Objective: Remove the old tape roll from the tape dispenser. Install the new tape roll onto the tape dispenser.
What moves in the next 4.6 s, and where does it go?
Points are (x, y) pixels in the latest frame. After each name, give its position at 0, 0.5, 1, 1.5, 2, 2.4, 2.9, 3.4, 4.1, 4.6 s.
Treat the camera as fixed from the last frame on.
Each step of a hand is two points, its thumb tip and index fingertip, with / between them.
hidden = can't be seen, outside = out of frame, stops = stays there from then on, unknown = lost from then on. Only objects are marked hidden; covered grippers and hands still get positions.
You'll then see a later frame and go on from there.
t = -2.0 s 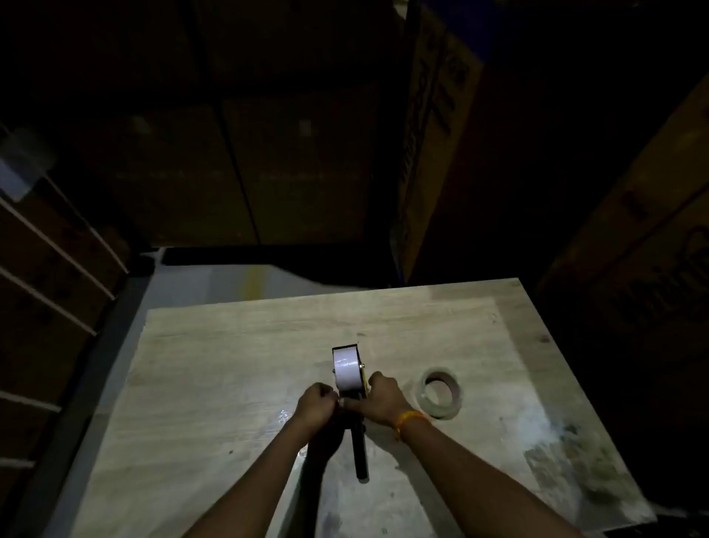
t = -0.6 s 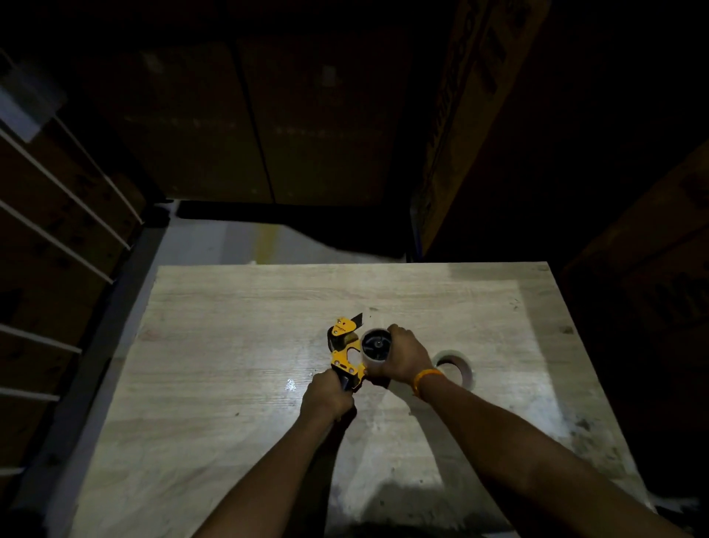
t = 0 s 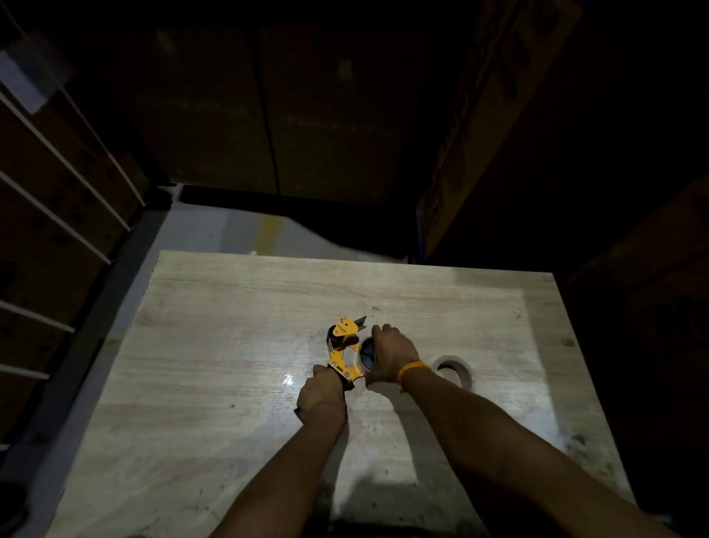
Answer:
yellow and black tape dispenser: (343, 366) (341, 366) (339, 362) (342, 362) (342, 367) (342, 369) (339, 370) (338, 367) (339, 369) (332, 375)
nearly empty cardboard tape roll: (373, 355) (372, 354) (369, 347) (449, 322) (444, 330) stops
full clear tape roll: (451, 375) (451, 375) (451, 375) (451, 375) (451, 375) (445, 384) (377, 359) (374, 355) (371, 361) (377, 357)
left hand: (335, 390)/(317, 376) (334, 386)/(319, 379) (347, 381)/(321, 379) (342, 389)/(321, 378) (318, 408)/(304, 399) (315, 413)/(302, 405) (314, 418)/(302, 405) (313, 419)/(302, 406) (316, 422)/(298, 416) (312, 424)/(296, 417)
right hand: (366, 375)/(375, 335) (365, 368)/(373, 349) (360, 349)/(372, 335) (438, 337)/(458, 312) (446, 345)/(462, 330) (430, 397)/(443, 376) (367, 370)/(380, 325) (384, 378)/(373, 328) (353, 347)/(385, 352) (332, 365)/(332, 361)

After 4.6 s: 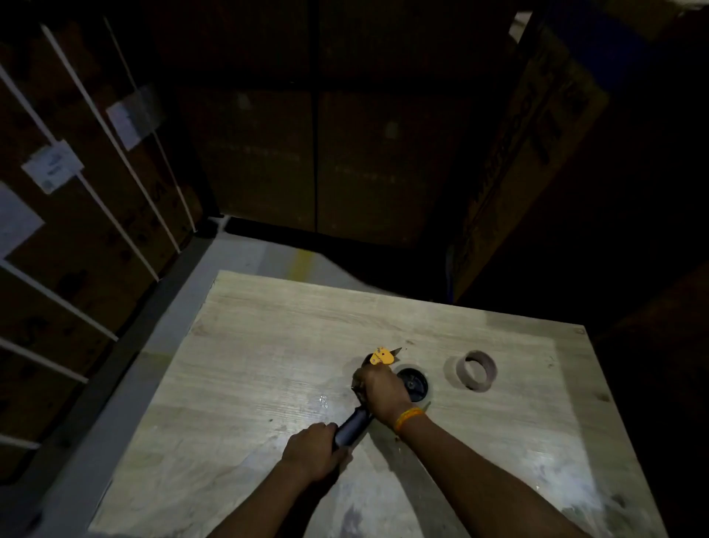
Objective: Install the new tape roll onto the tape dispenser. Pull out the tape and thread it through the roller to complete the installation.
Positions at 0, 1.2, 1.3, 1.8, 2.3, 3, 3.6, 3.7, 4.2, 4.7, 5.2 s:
yellow and black tape dispenser: (369, 399) (375, 395) (375, 396) (378, 405) (383, 413) (392, 416) (392, 413) (394, 413) (408, 408) (418, 405) (405, 397)
full clear tape roll: (411, 387) (407, 388) (406, 388) (404, 384) (405, 388) (405, 389) (406, 386) (406, 384) (420, 380) (422, 381) (396, 378)
left hand: (347, 445)/(331, 438) (358, 454)/(337, 447) (359, 454)/(337, 447) (372, 482)/(347, 472) (377, 442)/(362, 445) (382, 396)/(380, 394) (379, 394)/(376, 395) (380, 393)/(375, 393) (386, 403)/(376, 399) (386, 374)/(380, 375) (381, 341)/(381, 341)
right hand: (370, 389)/(369, 386) (404, 363)/(435, 379) (403, 369)/(426, 365) (400, 414)/(402, 359) (399, 416)/(415, 358) (372, 446)/(403, 448) (376, 448)/(379, 447) (380, 447)/(382, 448) (401, 444)/(402, 447) (406, 430)/(418, 444) (408, 448)/(406, 446)

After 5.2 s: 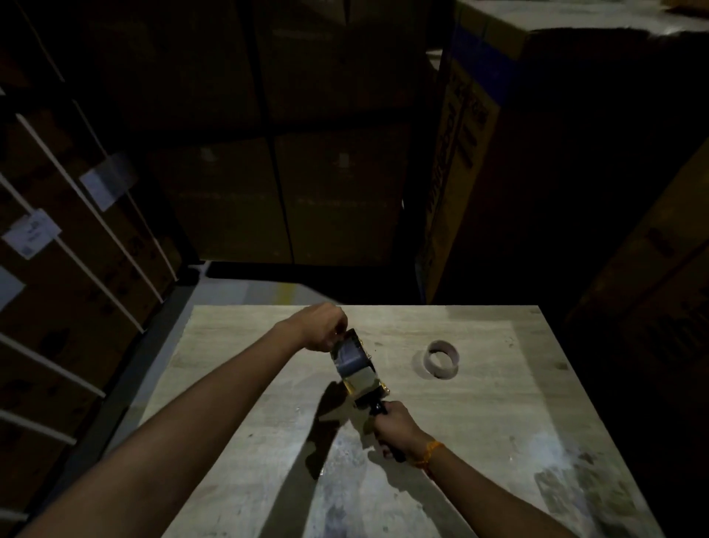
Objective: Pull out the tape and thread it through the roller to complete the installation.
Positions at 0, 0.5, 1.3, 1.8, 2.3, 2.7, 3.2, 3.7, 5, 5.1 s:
yellow and black tape dispenser: (366, 386) (368, 376) (362, 390) (379, 385) (381, 382) (371, 382) (367, 377) (369, 373) (363, 365) (362, 366)
full clear tape roll: (361, 374) (362, 364) (357, 379) (375, 370) (376, 368) (366, 369) (363, 366) (365, 363) (368, 353) (367, 352)
left hand: (336, 337)/(336, 338) (345, 316)/(343, 319) (356, 301)/(348, 305) (368, 366)/(351, 381) (351, 350)/(351, 347) (358, 318)/(356, 319) (358, 320)/(352, 322) (355, 319)/(354, 314) (352, 302)/(361, 304) (351, 302)/(360, 305)
right hand: (372, 432)/(371, 430) (366, 425)/(370, 420) (357, 438)/(363, 437) (369, 426)/(377, 419) (374, 424)/(380, 418) (360, 417)/(370, 420) (369, 382)/(379, 423) (371, 382)/(378, 420) (371, 363)/(377, 415) (377, 358)/(378, 415)

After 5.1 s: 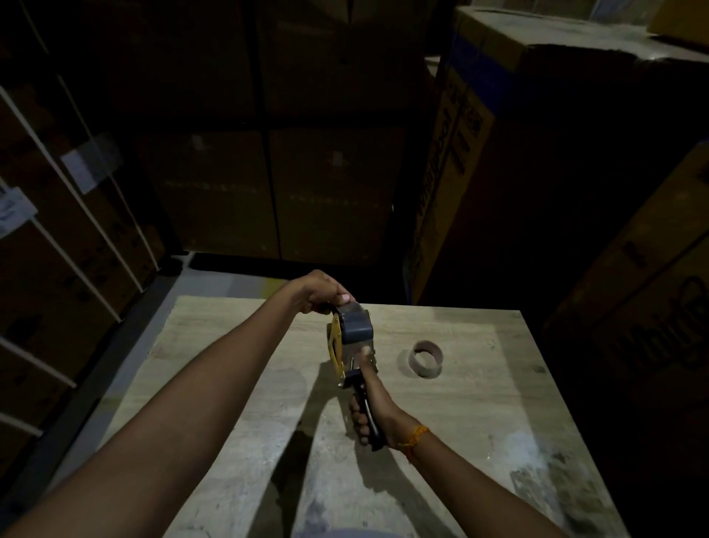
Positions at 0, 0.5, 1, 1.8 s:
yellow and black tape dispenser: (352, 362) (354, 359) (356, 364) (327, 378)
full clear tape roll: (358, 348) (356, 348) (366, 349) (342, 354)
left hand: (343, 298)/(352, 302) (338, 302)/(343, 305) (310, 374)/(312, 376) (303, 402)/(298, 397)
right hand: (367, 354)/(366, 410) (335, 381)/(354, 406) (347, 386)/(352, 381) (322, 397)/(331, 404)

